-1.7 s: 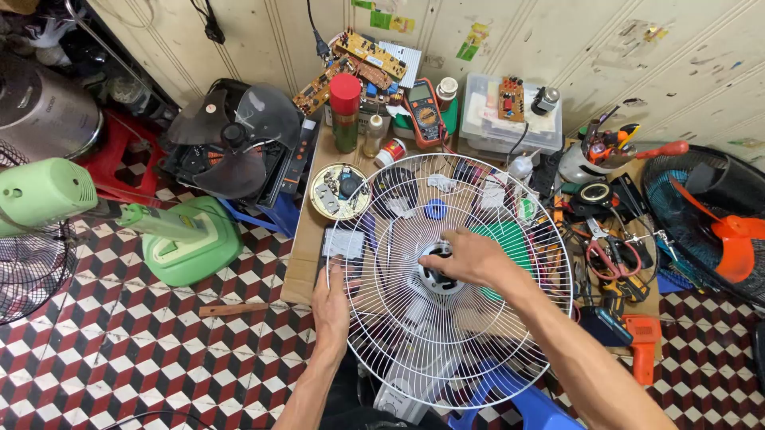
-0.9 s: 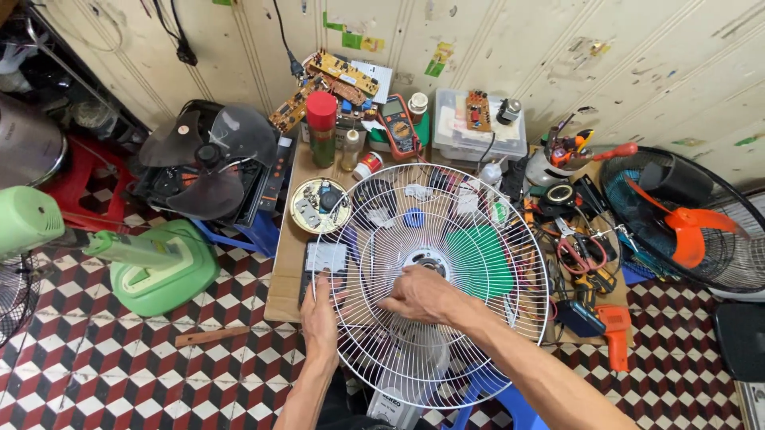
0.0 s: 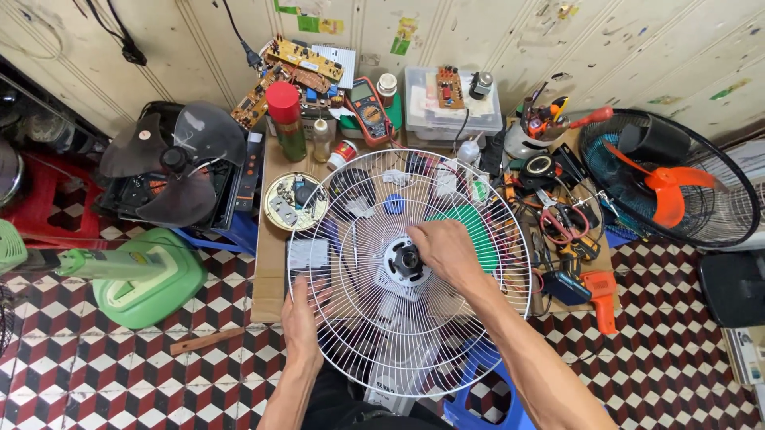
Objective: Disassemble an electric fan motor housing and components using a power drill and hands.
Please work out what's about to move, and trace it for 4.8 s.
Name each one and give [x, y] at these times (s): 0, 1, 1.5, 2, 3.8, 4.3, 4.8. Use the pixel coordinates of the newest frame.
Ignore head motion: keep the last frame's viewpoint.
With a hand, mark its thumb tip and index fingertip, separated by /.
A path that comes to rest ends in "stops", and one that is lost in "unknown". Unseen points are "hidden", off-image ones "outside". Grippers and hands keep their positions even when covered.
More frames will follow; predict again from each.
white wire fan guard: [409, 270] [410, 272] [439, 266] [401, 225] hidden hidden hidden
black plastic lock nut: [409, 259] [407, 253] [438, 248] [370, 230] hidden hidden hidden
translucent grey fan blade: [174, 160] [174, 160] [174, 160] [174, 160] [181, 155] [184, 151] [148, 120]
left hand: [299, 280]/[310, 276] [298, 278]/[313, 278] [296, 279]/[319, 275] [233, 306]/[273, 297] [196, 205]/[200, 212] [197, 201]/[199, 206] [151, 193]/[155, 188]
right hand: [407, 225]/[413, 233] [408, 268]/[414, 241] [423, 265]/[433, 225] [443, 258]/[454, 195] unknown

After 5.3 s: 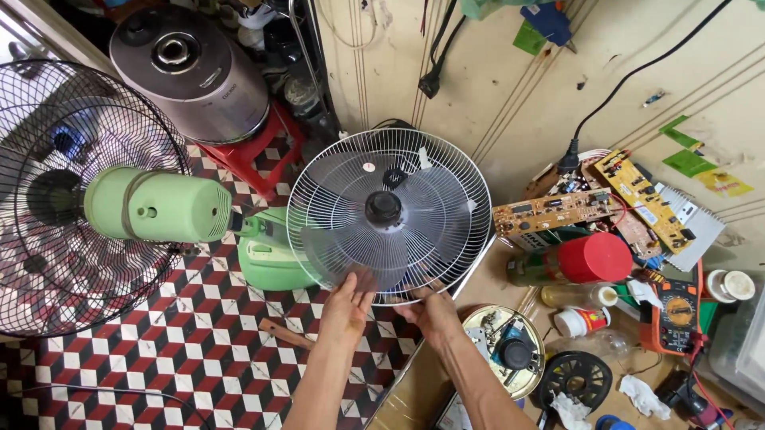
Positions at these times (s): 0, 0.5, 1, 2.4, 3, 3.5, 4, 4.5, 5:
white wire fan guard: [388, 217] [391, 201] stops
left hand: [350, 275]/[353, 269] [357, 317]/[367, 342] outside outside outside outside outside outside outside
right hand: [416, 291]/[417, 279] [416, 319]/[438, 300] outside outside outside outside outside outside outside

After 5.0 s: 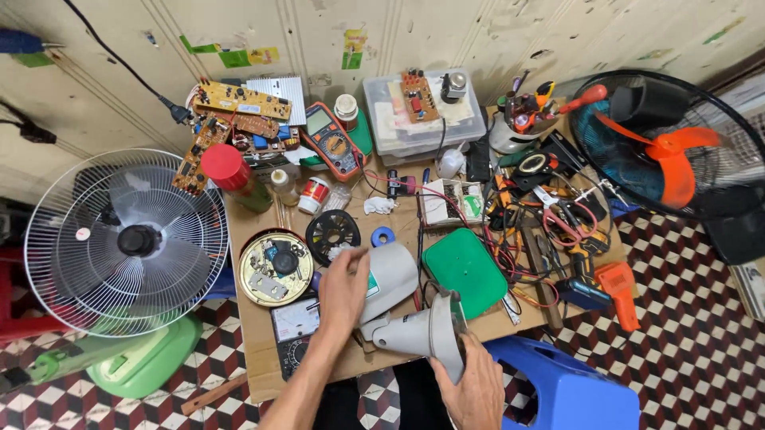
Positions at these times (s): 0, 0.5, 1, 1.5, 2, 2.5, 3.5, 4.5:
grey fan motor with base: [400, 317] [408, 314] [414, 308] [401, 322] [395, 315] [394, 315] [390, 320] [389, 336]
crumpled white tissue: [348, 252] [358, 249] [372, 247] [379, 322] [404, 311] [412, 333] [439, 313] [436, 387]
left hand: [361, 261]/[358, 255] [348, 247]/[353, 235] [370, 254]/[367, 250] [372, 328]/[374, 310] [402, 335]/[399, 315] [415, 361]/[412, 340] [436, 342]/[435, 321] [394, 397]/[405, 392]
right hand: [433, 362]/[465, 333] [460, 359]/[474, 318] [488, 295]/[483, 278] [458, 355]/[461, 333] [437, 384]/[455, 339] [436, 380]/[455, 338] [431, 384]/[455, 336] [447, 389]/[445, 375]

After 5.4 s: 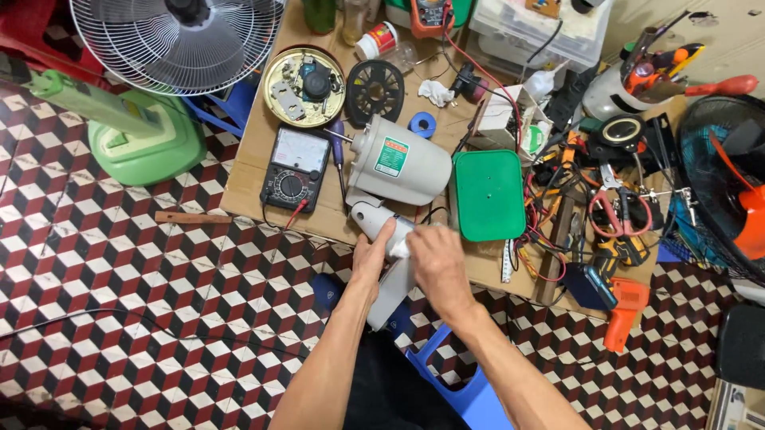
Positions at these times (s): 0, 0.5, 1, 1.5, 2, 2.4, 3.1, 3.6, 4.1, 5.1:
grey fan motor with base: [385, 217] [384, 218] [396, 235] [383, 234] [383, 237] [388, 254] [370, 244] [386, 251] [393, 252] [399, 255]
crumpled white tissue: [402, 247] [444, 238] [452, 213] [416, 200] [430, 185] [414, 226] [390, 207] [410, 209] [389, 194] [396, 195]
left hand: [390, 225]/[381, 231] [400, 224]/[351, 221] [383, 211]/[401, 225] [381, 214]/[390, 225] [379, 216]/[391, 228] [377, 230]/[391, 246] [329, 240]/[343, 257] [338, 256]/[347, 278] [332, 248]/[371, 270] [334, 248]/[371, 280]
right hand: [412, 256]/[407, 240] [457, 236]/[458, 226] [464, 213]/[462, 203] [424, 201]/[427, 204] [438, 178]/[437, 190] [415, 221]/[408, 216] [395, 214]/[388, 220] [417, 216]/[406, 217] [399, 197]/[393, 199] [421, 204]/[402, 204]

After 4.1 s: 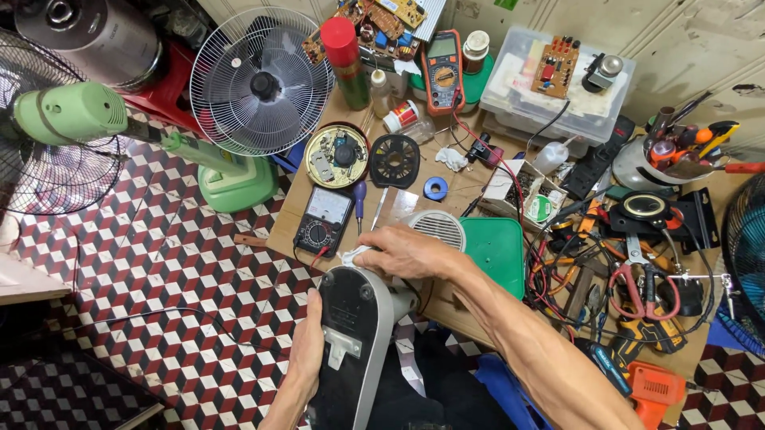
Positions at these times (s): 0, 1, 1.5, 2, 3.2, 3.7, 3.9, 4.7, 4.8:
grey fan motor with base: [371, 305] [373, 308] [353, 300] [352, 301] [356, 298] [348, 304] [351, 311] [345, 306] [344, 309]
crumpled white tissue: [354, 254] [359, 256] hidden hidden [355, 246] [346, 255] [353, 262] [377, 275] [370, 271]
left hand: [311, 294]/[351, 318] [314, 294]/[349, 328] [306, 272]/[338, 304] [305, 270]/[338, 306] [303, 274]/[339, 305] [298, 278]/[337, 301] [303, 280]/[334, 310] [295, 271]/[320, 302] [296, 272]/[319, 302]
right hand: [357, 259]/[362, 258] [377, 267]/[367, 264] [373, 261]/[347, 242] [374, 256]/[344, 236] [365, 241]/[353, 232] [364, 259]/[368, 254] [366, 268]/[374, 266] [381, 272]/[374, 274] [368, 282]/[368, 257]

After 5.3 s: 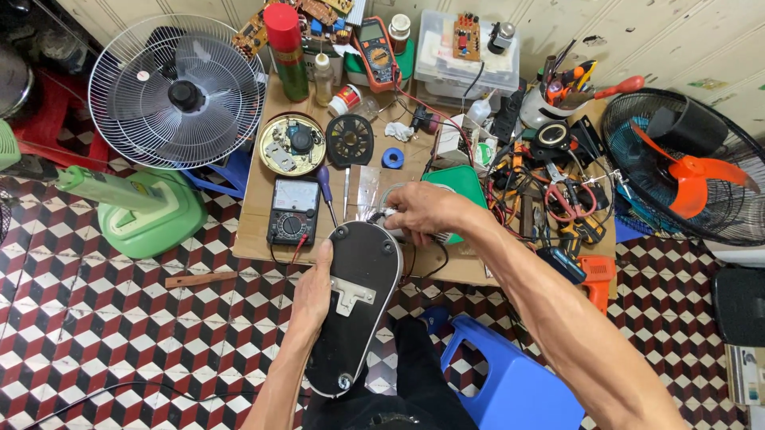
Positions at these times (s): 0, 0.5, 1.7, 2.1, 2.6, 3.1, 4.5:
grey fan motor with base: [361, 275] [377, 276] [381, 238] stops
crumpled white tissue: [390, 215] [446, 243] [464, 280] [474, 287] [468, 285] [552, 357] [557, 315]
black power cord: [382, 217] [421, 238] [444, 253] [451, 265] [457, 275] [487, 288] [540, 291]
left hand: [322, 244]/[332, 273] [338, 248]/[341, 273] [367, 253]/[354, 255] [385, 283]/[366, 263] [449, 269]/[450, 288] [429, 216]/[434, 220] [554, 301]/[547, 312]
right hand: [388, 224]/[395, 223] [442, 247]/[449, 256] [455, 279]/[458, 294] [467, 286]/[471, 295] [462, 284]/[467, 290] [545, 358]/[543, 361] [554, 320]/[546, 326]

